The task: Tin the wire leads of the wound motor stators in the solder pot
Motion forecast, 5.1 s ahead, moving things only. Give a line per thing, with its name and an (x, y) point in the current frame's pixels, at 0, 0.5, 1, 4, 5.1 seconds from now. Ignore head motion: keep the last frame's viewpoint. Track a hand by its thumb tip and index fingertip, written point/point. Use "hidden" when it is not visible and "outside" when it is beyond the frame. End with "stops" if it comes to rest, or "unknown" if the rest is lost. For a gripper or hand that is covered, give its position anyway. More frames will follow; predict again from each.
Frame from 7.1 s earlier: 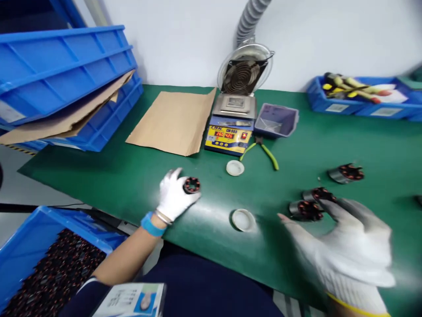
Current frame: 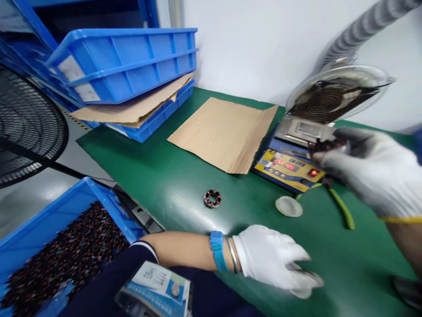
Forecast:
copper-wound motor stator: outside outside outside (319, 267) hidden

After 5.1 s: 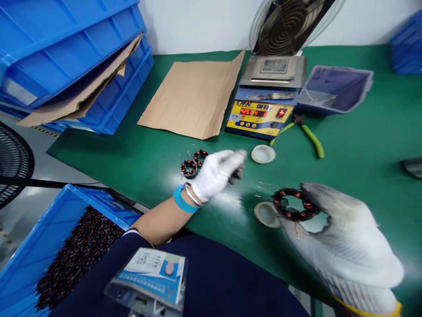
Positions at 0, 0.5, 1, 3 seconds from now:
copper-wound motor stator: hidden (291, 208) (294, 160) (275, 137)
left hand: (259, 157)/(242, 173) (279, 181)/(255, 186) (277, 191)/(260, 195) (238, 154)/(262, 175)

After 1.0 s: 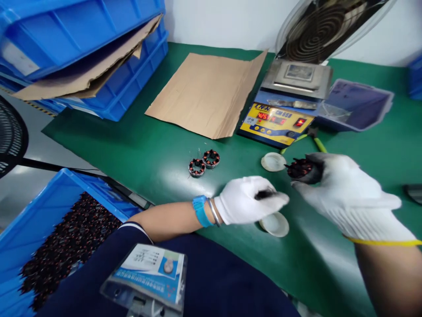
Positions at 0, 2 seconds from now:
copper-wound motor stator: (305, 170) (302, 146)
left hand: (290, 200)/(271, 201) (252, 158)/(276, 182)
right hand: (290, 179)/(304, 160) (296, 165)/(295, 143)

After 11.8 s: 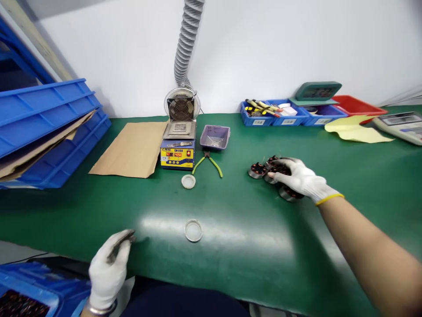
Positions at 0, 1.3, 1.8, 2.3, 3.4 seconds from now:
copper-wound motor stator: hidden hidden (173, 227) (173, 215) (165, 196)

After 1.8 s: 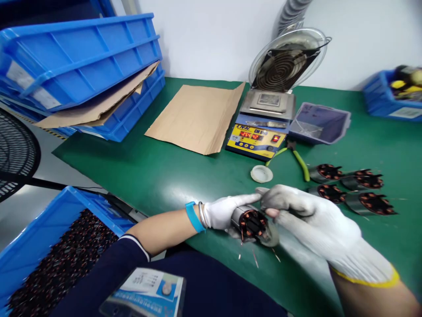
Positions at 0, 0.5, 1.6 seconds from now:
copper-wound motor stator: (249, 222) (255, 209) (236, 182)
left hand: (259, 194)/(260, 223) (241, 174)/(252, 200) (237, 163)/(244, 179)
right hand: (268, 208)/(269, 217) (273, 205)/(269, 198) (265, 134)/(267, 126)

